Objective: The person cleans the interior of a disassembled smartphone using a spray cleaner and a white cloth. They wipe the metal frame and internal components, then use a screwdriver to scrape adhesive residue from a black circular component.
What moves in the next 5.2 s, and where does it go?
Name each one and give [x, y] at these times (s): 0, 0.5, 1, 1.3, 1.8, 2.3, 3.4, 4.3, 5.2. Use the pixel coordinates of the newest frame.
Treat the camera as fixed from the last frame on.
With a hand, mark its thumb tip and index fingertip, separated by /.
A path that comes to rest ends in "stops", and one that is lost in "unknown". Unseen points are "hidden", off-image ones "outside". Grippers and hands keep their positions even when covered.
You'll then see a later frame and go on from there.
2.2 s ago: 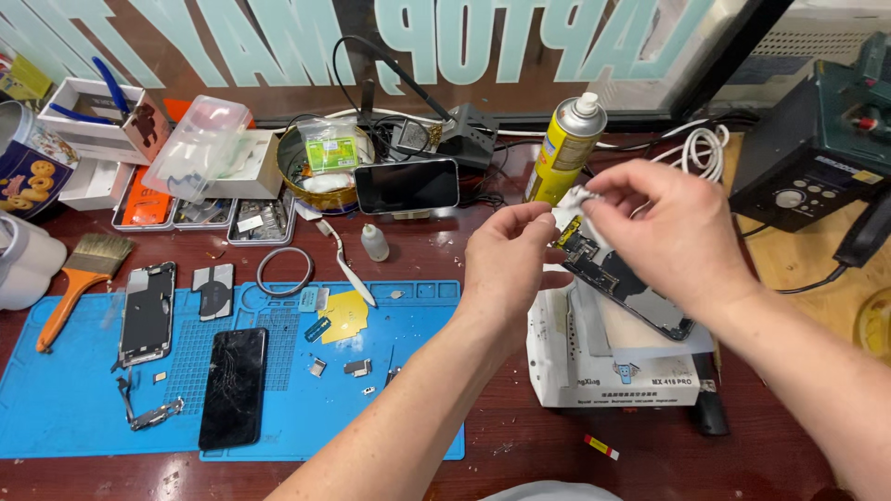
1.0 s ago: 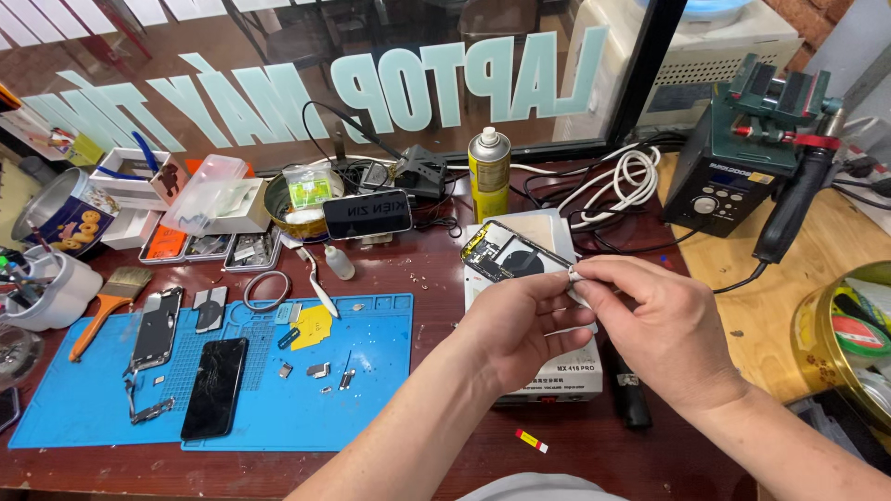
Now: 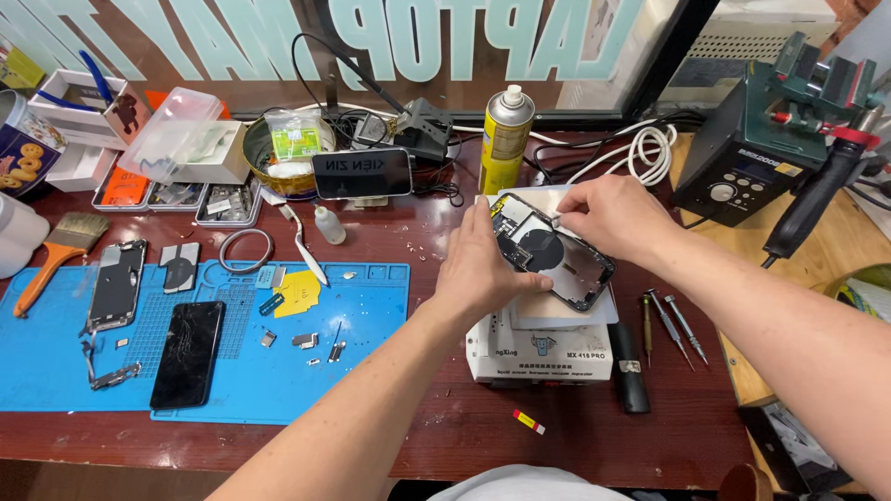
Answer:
small white cloth: [555, 220] [559, 225] [580, 236] [576, 232] [600, 250] [606, 257] [597, 302] hidden [542, 281]
left hand: [548, 291]/[476, 195] [546, 290]/[482, 207] [546, 290]/[478, 203] [549, 292]/[482, 205] [547, 292]/[483, 208] [546, 291]/[484, 207] [547, 294]/[489, 215] [537, 290]/[491, 216] [530, 285]/[488, 220]
right hand: [565, 218]/[563, 211] [571, 224]/[572, 218] [587, 238]/[587, 229] [586, 236]/[585, 228] [603, 252]/[601, 244] [615, 261]/[619, 257] [606, 299]/[602, 290] [586, 312]/[584, 304] [556, 294]/[559, 291]

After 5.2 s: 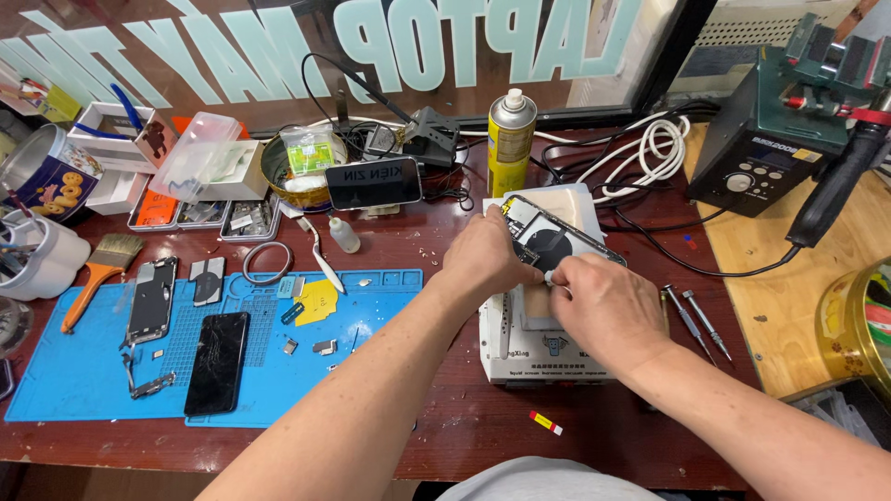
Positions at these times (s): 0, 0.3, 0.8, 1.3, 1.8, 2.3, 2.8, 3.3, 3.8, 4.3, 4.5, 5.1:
small white cloth: [548, 278] [564, 293] [626, 269] [524, 200] [436, 301] stops
black electric screwdriver tool: [645, 365] [645, 365] [645, 365] [645, 365] [645, 365] [645, 358] [577, 168] [195, 239] [191, 247] [193, 272] [269, 318] [624, 407]
phone battery with black circular patch: [207, 281] [207, 281] [207, 281] [207, 281] [207, 281] [207, 281] [207, 281] [176, 261] [174, 257] [294, 218] [325, 200] [408, 209]
left hand: [537, 283]/[494, 220] [539, 285]/[494, 224] [536, 265]/[498, 208] [544, 208]/[538, 199] [440, 291]/[431, 290] [414, 307]/[410, 306] [227, 300]/[229, 290] [197, 264]/[161, 279] [178, 255]/[173, 257] [267, 210]/[285, 204] [302, 193]/[323, 189] [417, 226]/[419, 199]
right hand: [563, 291]/[565, 288] [571, 295]/[574, 292] [633, 270]/[638, 259] [556, 209]/[545, 198] [740, 258]/[748, 273] [620, 340]/[641, 323] [625, 135]/[651, 95] [317, 243]/[337, 218] [328, 243]/[341, 241] [363, 241]/[373, 222] [423, 272]/[416, 222] [562, 299]/[526, 218]

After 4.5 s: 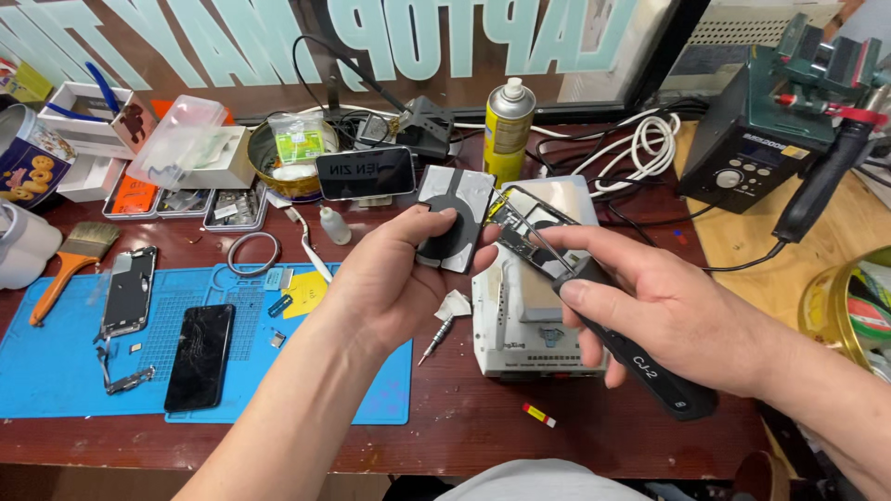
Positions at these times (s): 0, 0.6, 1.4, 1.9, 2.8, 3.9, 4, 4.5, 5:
black electric screwdriver tool: [633, 341] outside outside outside outside outside outside outside outside
phone battery with black circular patch: [452, 218] [520, 227] [533, 232] [538, 239] [549, 238] [531, 254] [530, 249] [581, 278] [584, 274]
left hand: [449, 211]/[462, 208] [583, 250]/[573, 224] [590, 244]/[583, 226] [590, 248]/[583, 234] [595, 246]/[592, 232] [590, 244]/[578, 250] [584, 240]/[578, 247] [653, 272]/[646, 283] [635, 239]/[625, 263]
right hand: [576, 294]/[549, 244] [723, 325]/[669, 246] [712, 339]/[660, 255] [714, 350]/[664, 266] [730, 360]/[674, 278] [719, 339]/[672, 252] [720, 338]/[675, 254] [695, 266]/[684, 180] [681, 267]/[668, 192]

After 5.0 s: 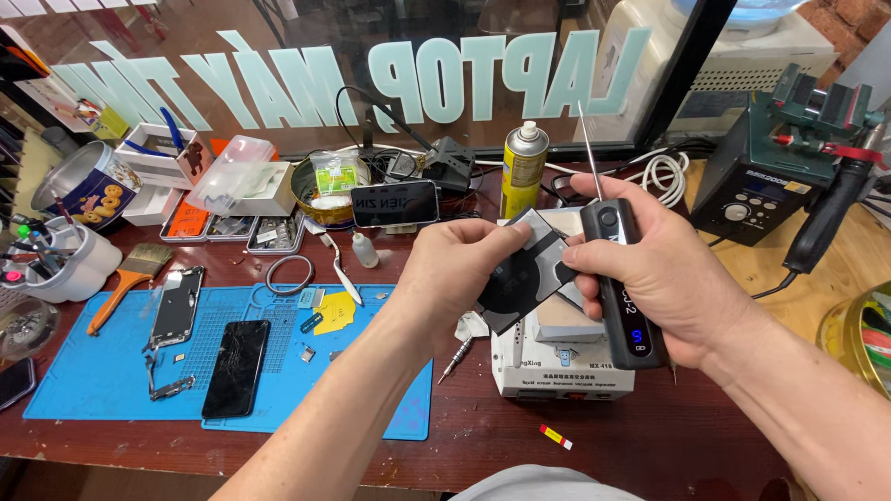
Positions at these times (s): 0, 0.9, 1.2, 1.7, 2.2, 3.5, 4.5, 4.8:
black electric screwdriver tool: [624, 284] [645, 263] [641, 268] [635, 288] [625, 292] [626, 297] [650, 312] [666, 377]
phone battery with black circular patch: [522, 271] [547, 238] [545, 243] [529, 278] [531, 291] [540, 294] [495, 263] [478, 256]
left hand: [525, 228]/[524, 252] [495, 250]/[512, 254] [512, 285]/[518, 259] [537, 265]/[546, 246] [547, 277]/[551, 264] [525, 254]/[530, 260] [503, 251]/[508, 228] [497, 250]/[491, 227]
right hand: [569, 252]/[569, 190] [602, 221]/[600, 179] [600, 227]/[601, 184] [583, 252]/[573, 201] [574, 261]/[570, 204] [565, 266]/[568, 213] [592, 257]/[571, 202] [596, 334]/[577, 273]

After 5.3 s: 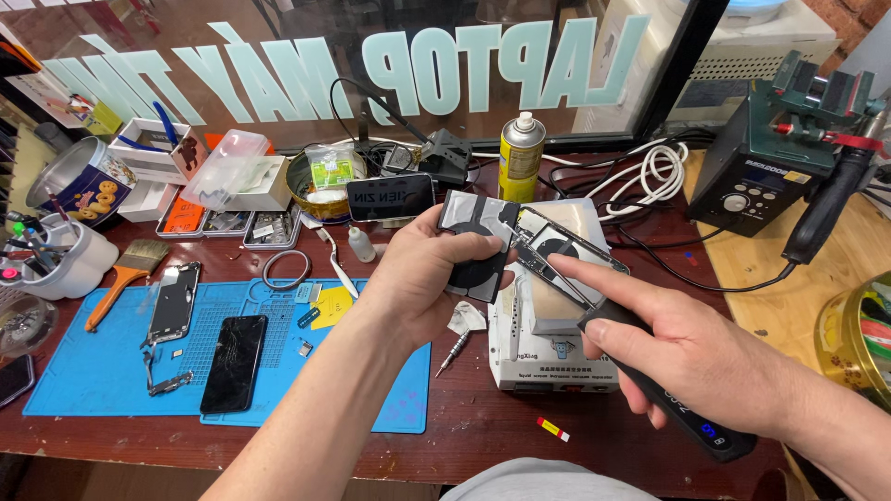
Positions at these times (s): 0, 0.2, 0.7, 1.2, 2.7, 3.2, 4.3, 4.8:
black electric screwdriver tool: [665, 379] [658, 382] [659, 325] [651, 325] [653, 284] [648, 290] [654, 332] [637, 320]
phone battery with black circular patch: [476, 245] [477, 242] [449, 261] [498, 216] [562, 242] [559, 254] [563, 312] [548, 308]
left hand: [495, 239]/[490, 214] [498, 236]/[492, 211] [466, 251]/[466, 229] [505, 235]/[504, 207] [509, 258]/[519, 250] [508, 267]/[518, 261] [560, 271]/[559, 245] [520, 236]/[551, 236]
right hand: [591, 331]/[566, 264] [595, 331]/[566, 268] [607, 277]/[578, 200] [598, 265]/[574, 203] [615, 240]/[627, 199] [608, 249]/[616, 204] [601, 301]/[592, 251] [595, 289]/[584, 245]

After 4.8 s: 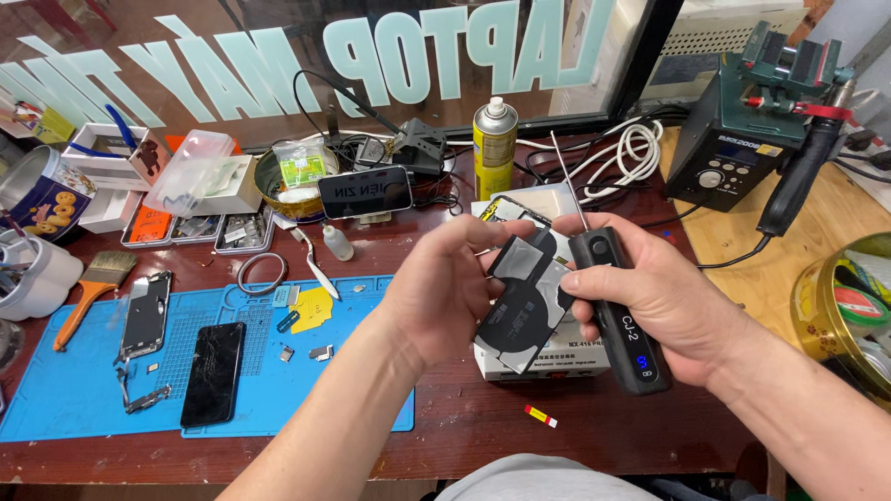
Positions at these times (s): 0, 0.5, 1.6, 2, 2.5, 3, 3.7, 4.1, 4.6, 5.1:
black electric screwdriver tool: [617, 310] [649, 323] [648, 372] [648, 338] [648, 344] [641, 347] [650, 349] [612, 334] [648, 349] [648, 341]
phone battery with black circular patch: [528, 303] [476, 258] [471, 237] [472, 251] [467, 252] [466, 252] [475, 247] [467, 249] [472, 251] [474, 252]
left hand: [495, 233]/[526, 230] [486, 249]/[495, 234] [488, 231]/[486, 220] [475, 238]/[481, 229] [476, 239]/[479, 233] [480, 236]/[485, 232] [490, 233]/[492, 228] [487, 234]/[490, 228] [487, 236]/[491, 231] [489, 241]/[492, 236]
right hand: [574, 281]/[561, 236] [588, 281]/[572, 217] [584, 324]/[550, 259] [577, 295]/[545, 231] [578, 307]/[547, 248] [573, 309]/[537, 240] [590, 317]/[560, 256] [567, 323]/[524, 245] [583, 315]/[546, 251] [581, 311]/[542, 244]

